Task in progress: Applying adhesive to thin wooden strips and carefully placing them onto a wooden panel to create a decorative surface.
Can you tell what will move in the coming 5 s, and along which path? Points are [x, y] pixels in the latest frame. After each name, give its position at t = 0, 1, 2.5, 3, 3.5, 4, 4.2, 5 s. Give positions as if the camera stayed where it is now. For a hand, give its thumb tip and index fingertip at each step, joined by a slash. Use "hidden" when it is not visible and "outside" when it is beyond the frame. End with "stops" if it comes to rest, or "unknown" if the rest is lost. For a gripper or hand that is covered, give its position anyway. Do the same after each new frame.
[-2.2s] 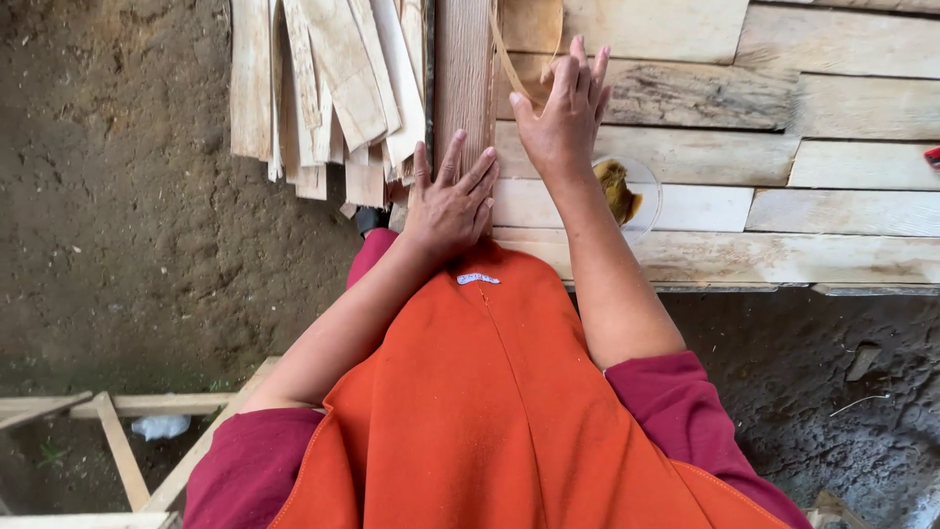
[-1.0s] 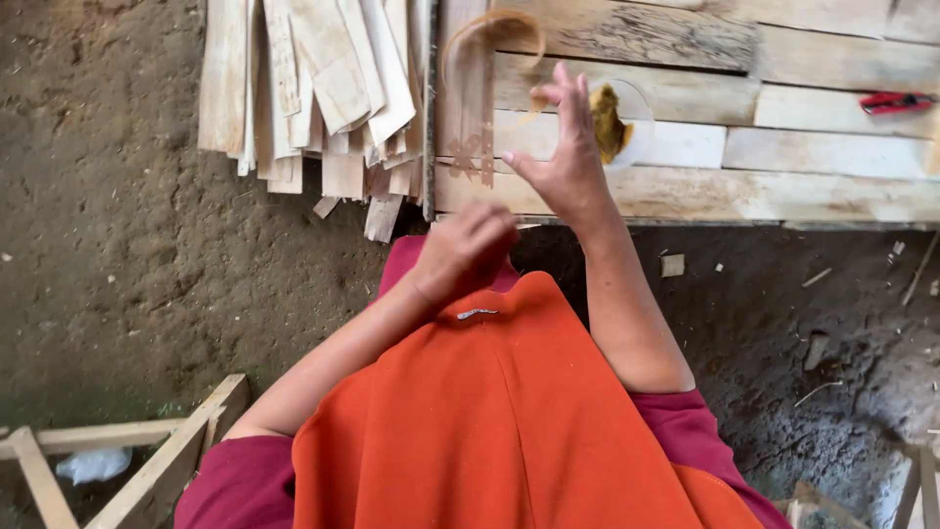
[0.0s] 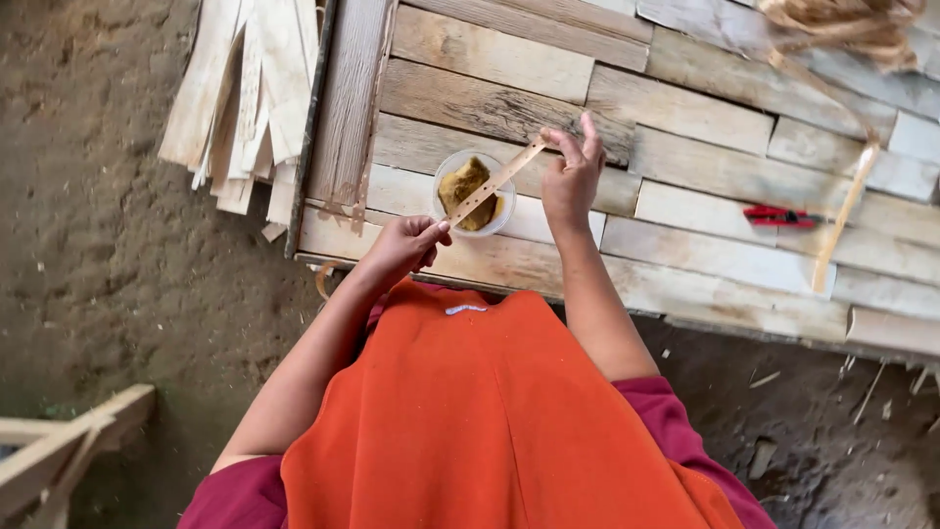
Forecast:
perforated brown paper tape strip: [495, 182] [475, 183] [507, 156] [503, 139] [470, 179] [425, 176] [497, 186] [676, 150]
left hand: [446, 227]/[450, 246] [451, 202]/[449, 226] [453, 209]/[455, 232] [447, 201]/[443, 226] [443, 206]/[434, 238] [411, 200]/[433, 215] [476, 234]/[495, 232] [697, 101]/[707, 106]
right hand: [565, 164]/[545, 137] [462, 222]/[454, 196] [534, 128]/[540, 123] [454, 250]/[447, 188] [462, 253]/[445, 186] [473, 206]/[463, 174] [507, 153]/[488, 127] [739, 102]/[693, 106]

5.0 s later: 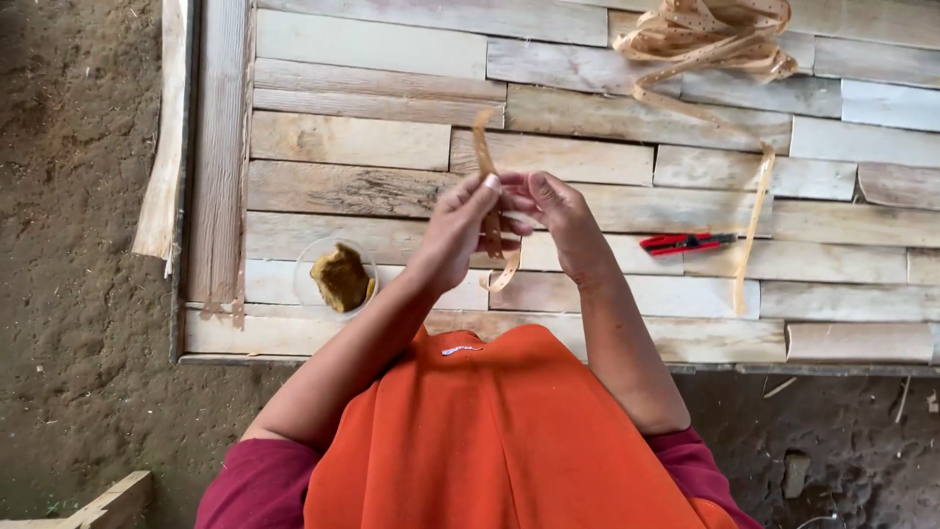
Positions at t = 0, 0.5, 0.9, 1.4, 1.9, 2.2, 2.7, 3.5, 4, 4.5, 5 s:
perforated brown paper tape strip: [492, 220] [534, 140] [493, 104] [488, 107] [487, 113] [487, 110] [487, 116] [486, 117] [489, 128] [495, 131] [507, 125]
left hand: [492, 174]/[515, 172] [498, 101]/[500, 78] [496, 20]/[497, 15] [485, 26]/[484, 21] [487, 34]/[479, 13] [493, 37]/[498, 19] [491, 50]/[499, 24] [490, 79]/[498, 24] [492, 94]/[500, 29] [490, 107]/[500, 26] [493, 101]/[496, 16]
right hand: [535, 169]/[507, 172] [564, 63]/[556, 73] [488, 55]/[486, 61] [479, 81]/[480, 88] [479, 82]/[480, 91] [483, 80]/[484, 92] [481, 85]/[484, 97] [478, 84]/[482, 94] [478, 94]/[481, 103] [480, 94]/[479, 105] [491, 53]/[529, 39]

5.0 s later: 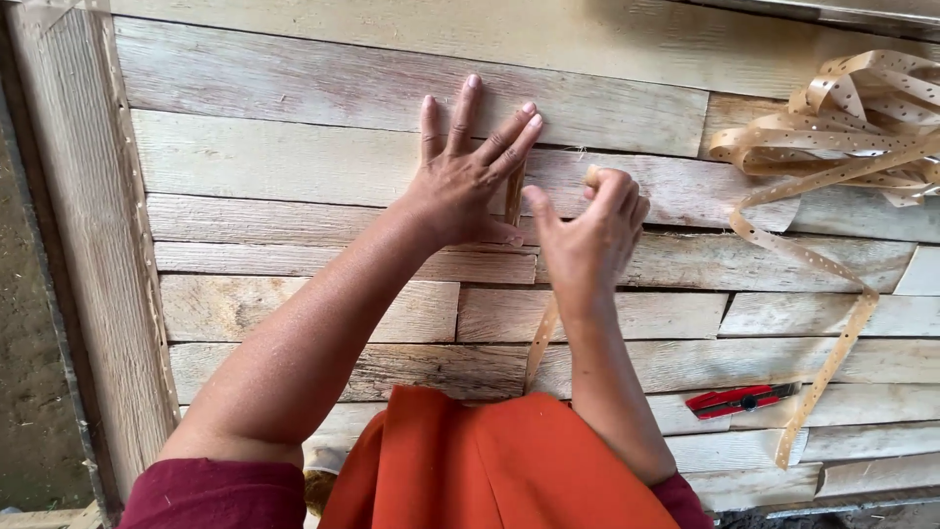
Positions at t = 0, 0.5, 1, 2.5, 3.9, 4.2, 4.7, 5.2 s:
perforated brown paper tape strip: [546, 323] [546, 301] [550, 303] [736, 507] [539, 342] [541, 336] [537, 336] [542, 343]
left hand: [523, 243]/[539, 123] [521, 245]/[531, 112] [519, 247]/[538, 120] [752, 413]/[762, 296] [542, 210]/[543, 206] [549, 196]/[543, 189] [542, 187]/[541, 158] [546, 242]/[558, 206]
right hand: [528, 193]/[589, 183] [523, 125]/[592, 126] [518, 183]/[587, 141] [714, 422]/[800, 384] [530, 312]/[525, 321] [535, 301]/[529, 311] stops

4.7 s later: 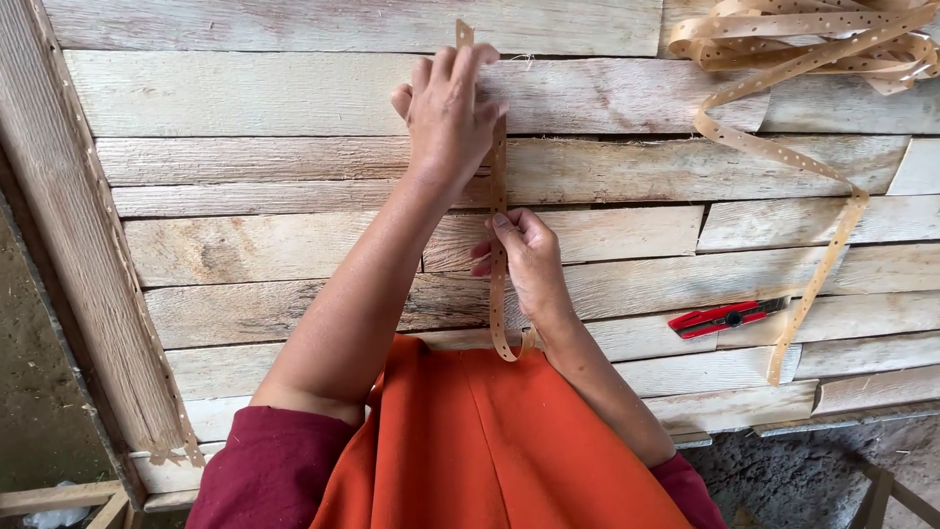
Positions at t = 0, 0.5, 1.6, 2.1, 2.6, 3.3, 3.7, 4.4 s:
perforated brown paper tape strip: [498, 253] [503, 260] [500, 253] [499, 262] [492, 261] [498, 262] [473, 293] [454, 351]
clear plastic cup with yellow sponge: [292, 419] [292, 419] [292, 419] [292, 419] [292, 419] [292, 419] [292, 419] [369, 420]
left hand: [499, 104]/[492, 69] [507, 162]/[515, 122] [506, 163]/[515, 121] [508, 169]/[513, 121] [509, 186]/[515, 120] [514, 211]/[516, 117] [435, 239]/[415, 194] [338, 392]/[344, 385]
right hand: [494, 216]/[492, 229] [498, 219]/[492, 229] [529, 250]/[528, 219] [507, 235]/[524, 226] [500, 229]/[521, 226] [509, 218]/[525, 220] [443, 313]/[456, 293] [407, 406]/[387, 395]

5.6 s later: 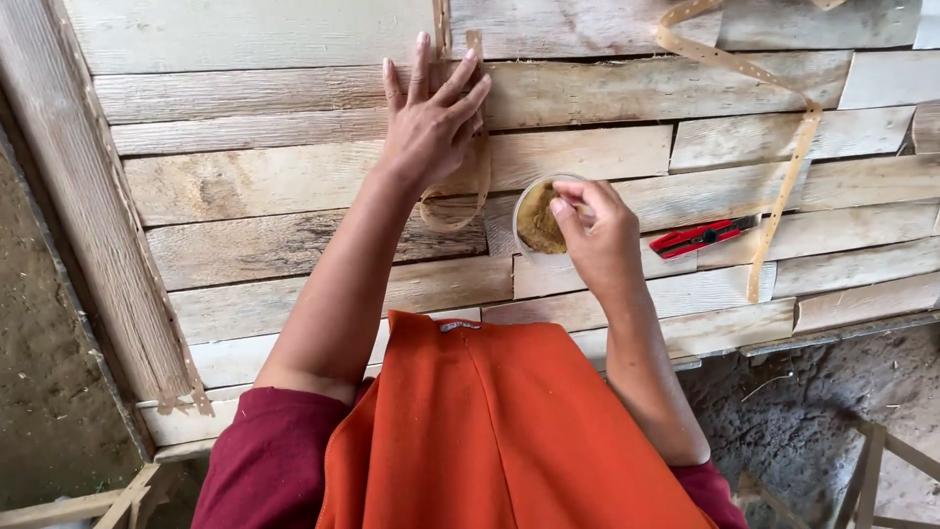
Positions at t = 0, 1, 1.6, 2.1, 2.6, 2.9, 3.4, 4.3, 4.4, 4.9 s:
perforated brown paper tape strip: [482, 179] [438, 177] [439, 177] [439, 168] [461, 171] [479, 174] [488, 172] [477, 180] [482, 188] [481, 189]
left hand: [478, 123]/[489, 80] [480, 152]/[488, 103] [485, 160]/[488, 101] [489, 170]/[488, 101] [475, 151]/[489, 103] [480, 148]/[490, 102] [479, 149]/[488, 103] [468, 142]/[487, 102] stops
right hand: [550, 207]/[547, 192] [488, 152]/[488, 130] [481, 151]/[491, 131] [486, 156]/[487, 138] [481, 171]/[493, 168] [532, 230]/[544, 205] [556, 190]/[556, 186] [483, 142]/[492, 121] [487, 145]/[493, 123] [478, 137]/[490, 149]

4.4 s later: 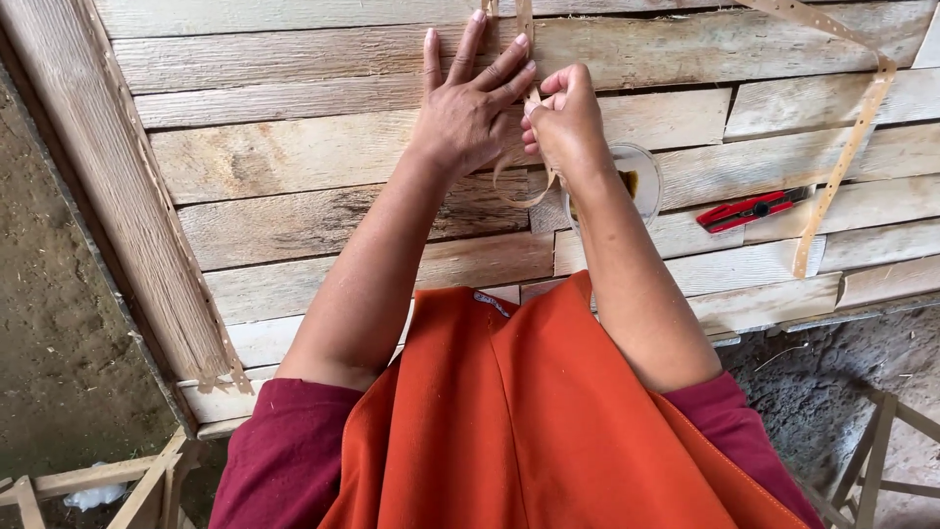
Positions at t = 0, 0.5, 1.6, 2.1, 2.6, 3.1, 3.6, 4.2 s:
perforated brown paper tape strip: [543, 165] [542, 165] [530, 172] [522, 178] [505, 182] [644, 104] outside outside
left hand: [510, 113]/[536, 67] [513, 110]/[535, 68] [530, 101]/[535, 68] [536, 111]/[535, 66] [550, 112]/[536, 67] [537, 131]/[537, 49] [534, 141]/[530, 39] [542, 148]/[528, 38]
right hand: [537, 115]/[545, 91] [528, 107]/[542, 120] [530, 140]/[553, 129] [534, 141]/[555, 129] [545, 139]/[547, 118] [698, 12]/outside [534, 84]/outside [534, 67]/outside

